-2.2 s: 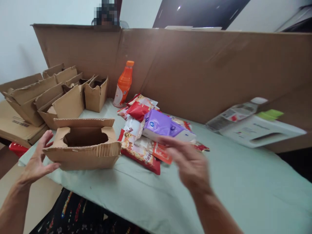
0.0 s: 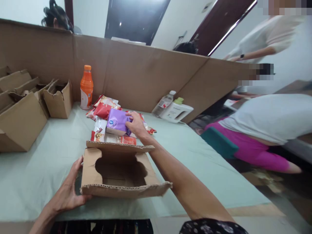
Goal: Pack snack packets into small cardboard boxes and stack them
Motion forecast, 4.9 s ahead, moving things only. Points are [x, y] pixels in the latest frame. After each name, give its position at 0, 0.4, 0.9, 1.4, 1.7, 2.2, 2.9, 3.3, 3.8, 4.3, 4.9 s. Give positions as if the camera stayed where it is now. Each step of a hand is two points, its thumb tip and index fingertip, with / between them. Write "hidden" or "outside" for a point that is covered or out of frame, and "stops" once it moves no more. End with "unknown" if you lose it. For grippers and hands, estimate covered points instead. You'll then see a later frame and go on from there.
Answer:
small cardboard box with notched flaps: [121, 171] [119, 172] [119, 171] [111, 170] [108, 168] [114, 171] [114, 169] [119, 169] [129, 175] [119, 176] [114, 187]
purple tissue pack: [117, 122] [117, 121] [137, 122] [163, 162] [158, 161] [161, 162] [168, 162] [165, 159] [168, 151] [164, 157] [155, 174]
left hand: [89, 192]/[82, 157] [90, 192]/[81, 157] [88, 191]/[79, 156] [87, 188]/[77, 153] [86, 187]/[76, 153] [90, 188]/[81, 152] [92, 186]/[83, 151] [93, 190]/[84, 154] [102, 206]/[115, 169] [112, 204]/[111, 185] [90, 218]/[95, 216]
right hand: [122, 121]/[123, 115] [113, 132]/[113, 110] [137, 132]/[135, 112] [169, 173]/[163, 155] [168, 178]/[151, 154] [157, 157]/[152, 141] [172, 170]/[162, 150] [161, 158]/[167, 142] [171, 149]/[176, 131] unknown

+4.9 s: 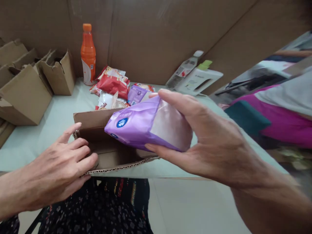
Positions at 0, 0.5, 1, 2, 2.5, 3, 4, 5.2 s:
small cardboard box with notched flaps: [110, 146] [111, 148] [115, 148] [125, 145] [118, 149] [114, 150] [117, 136] [116, 147]
purple tissue pack: [146, 125] [103, 149] [99, 143] [99, 140] [99, 140] [99, 140] [99, 140] hidden
purple tissue pack: [139, 96] [139, 96] [139, 96] [164, 79] [137, 137] [125, 145] [122, 133] hidden
left hand: [88, 168]/[93, 167] [81, 166]/[85, 165] [82, 166]/[88, 166] [92, 169]/[94, 166] [91, 168]/[86, 166] [90, 167]/[85, 165] [79, 156]/[77, 136] [76, 159]/[87, 143]
right hand: [146, 141]/[157, 85] [109, 152]/[100, 141] [104, 141]/[98, 133] [170, 81]/[175, 77] [145, 136]/[131, 131] [135, 139]/[130, 142] [150, 150]/[141, 131] [134, 173]/[116, 147]

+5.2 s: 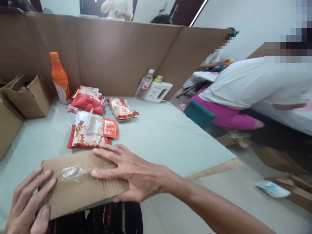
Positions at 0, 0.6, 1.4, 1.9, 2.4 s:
small cardboard box with notched flaps: [83, 182] [189, 142] [181, 115] [177, 102] [177, 102]
left hand: [46, 202]/[55, 180] [117, 178]/[127, 164] unknown
right hand: [113, 202]/[91, 175] [204, 152]/[200, 136] unknown

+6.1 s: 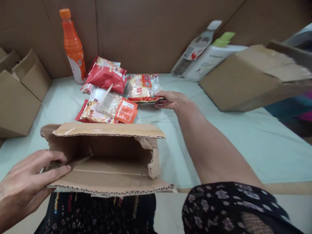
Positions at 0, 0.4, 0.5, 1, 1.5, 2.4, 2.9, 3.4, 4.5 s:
clear and red rice cracker bag: [143, 88] [204, 71] [274, 22] [101, 142] [107, 150] [106, 150] [106, 150] hidden hidden
small cardboard box with torn flap: hidden [104, 159] [103, 160] [104, 184] [102, 182] [104, 149] [105, 152] [98, 150] [95, 152]
right hand: [153, 85]/[154, 86] [203, 96]/[212, 89] [245, 92]/[258, 80] [144, 158]/[187, 182] [143, 152]/[148, 162] [128, 129]/[111, 126] [156, 148]/[142, 144] [128, 155]/[118, 136] [121, 161]/[97, 134]

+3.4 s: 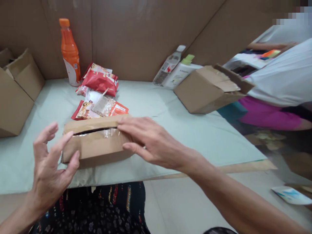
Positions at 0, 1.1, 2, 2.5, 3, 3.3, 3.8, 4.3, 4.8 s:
small cardboard box with torn flap: [97, 141] [91, 144] [184, 135] [232, 131] stops
small brown cardboard box: [14, 104] [14, 104] [14, 104] [14, 104] outside [3, 120] [89, 147] [95, 144] [99, 142]
orange and clear seed packet: [111, 108] [111, 108] [111, 108] [111, 108] [101, 109] [101, 109] [91, 122] stops
right hand: [124, 144]/[115, 129] [117, 153]/[96, 129] unknown

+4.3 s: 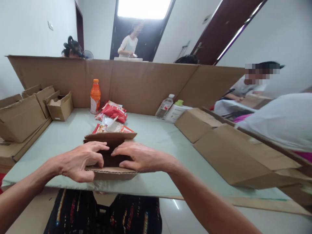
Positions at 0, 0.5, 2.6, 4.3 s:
small brown cardboard box: [111, 156] [114, 155] [121, 157] [128, 151]
orange and clear seed packet: [118, 128] [118, 128] [138, 128] [122, 147]
left hand: [90, 174]/[100, 173] [91, 164]/[89, 166] [91, 160]/[96, 162] [95, 163]/[101, 163]
right hand: [121, 163]/[111, 157] [130, 154]/[133, 156] [149, 134]/[157, 129] unknown

